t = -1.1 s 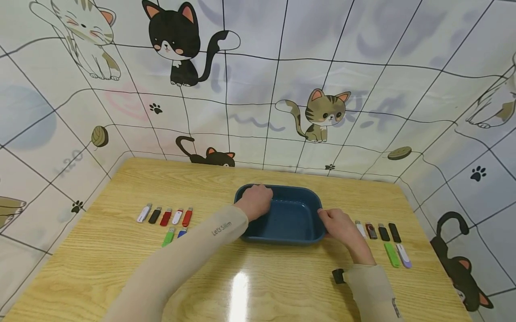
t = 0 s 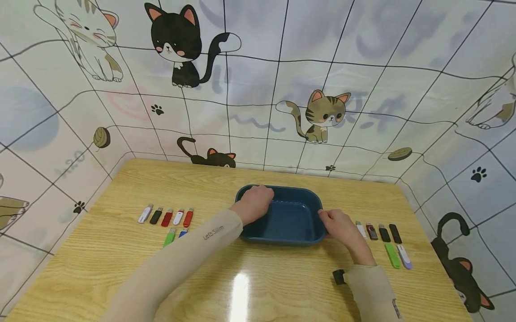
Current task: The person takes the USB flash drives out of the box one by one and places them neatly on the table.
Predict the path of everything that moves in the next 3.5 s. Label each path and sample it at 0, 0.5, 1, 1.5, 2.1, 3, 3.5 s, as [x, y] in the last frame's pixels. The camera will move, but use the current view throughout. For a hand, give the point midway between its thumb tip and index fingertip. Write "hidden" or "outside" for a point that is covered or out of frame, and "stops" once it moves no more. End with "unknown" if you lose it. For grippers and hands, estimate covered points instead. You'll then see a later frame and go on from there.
blue USB flash drive: hidden hidden [252, 198] [238, 199] [212, 199] [166, 231] [154, 242]
left hand: [272, 202] [268, 206] [259, 200] [245, 201] [219, 200] [175, 224] [162, 235]

